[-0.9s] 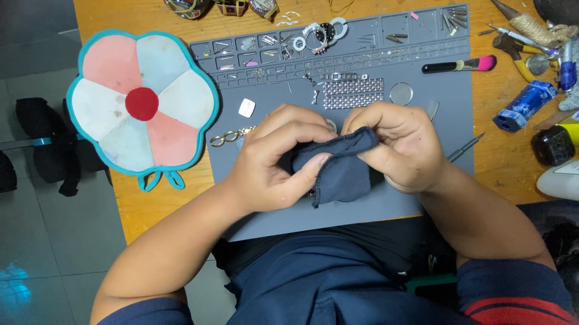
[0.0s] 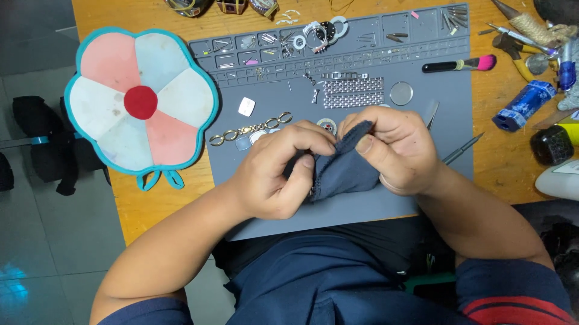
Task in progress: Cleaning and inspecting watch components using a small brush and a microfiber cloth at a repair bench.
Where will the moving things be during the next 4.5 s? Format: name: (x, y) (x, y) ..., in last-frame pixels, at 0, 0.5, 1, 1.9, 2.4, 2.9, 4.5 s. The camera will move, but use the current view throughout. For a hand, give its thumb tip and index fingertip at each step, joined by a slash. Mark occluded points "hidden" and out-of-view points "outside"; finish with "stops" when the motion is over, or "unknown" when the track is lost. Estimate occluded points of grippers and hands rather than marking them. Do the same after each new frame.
dark blue microfiber cloth: (342, 167) (337, 165) (335, 172) (344, 177) (341, 170) (329, 165) (533, 85)
left hand: (306, 157)/(326, 148) (319, 149)/(333, 136) (331, 166)/(338, 152) (328, 166)/(344, 152) (322, 163)/(337, 154) (319, 175)/(340, 152) (312, 137)/(311, 121)
right hand: (354, 140)/(345, 144) (354, 140)/(343, 136) (355, 140)/(346, 153) (353, 148)/(344, 150) (348, 143)/(331, 144) (349, 153)/(347, 146) (529, 125)/(545, 66)

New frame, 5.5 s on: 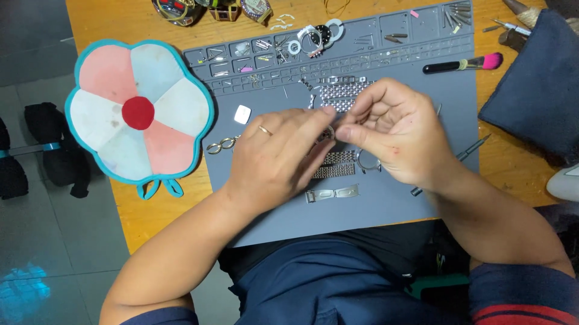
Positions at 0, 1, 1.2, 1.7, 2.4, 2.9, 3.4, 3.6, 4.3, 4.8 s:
round watch movement with white dial: (327, 134) (320, 129) (319, 128) (316, 119) (334, 129) (332, 131) (331, 133) (332, 133) (342, 127) (340, 156)
tiny metal watch crown and stem: (334, 126) (343, 106) (350, 109) (331, 142) hidden hidden hidden hidden hidden hidden
left hand: (329, 139)/(329, 115) (317, 148)/(330, 140) (319, 135)/(324, 110) (310, 130)/(304, 110) (324, 146)/(330, 139) (323, 146)/(328, 134) (320, 144)/(328, 129) (322, 144)/(329, 131) (332, 148)/(332, 121) (328, 168)/(330, 158)
right hand: (339, 132)/(354, 112) (347, 109)/(346, 100) (354, 111)/(354, 106) (337, 142)/(336, 134) (339, 136)/(346, 120) (337, 134)/(332, 121) (335, 135)/(338, 130) (336, 134)/(338, 129) (352, 130)/(355, 124) (357, 160)/(348, 163)

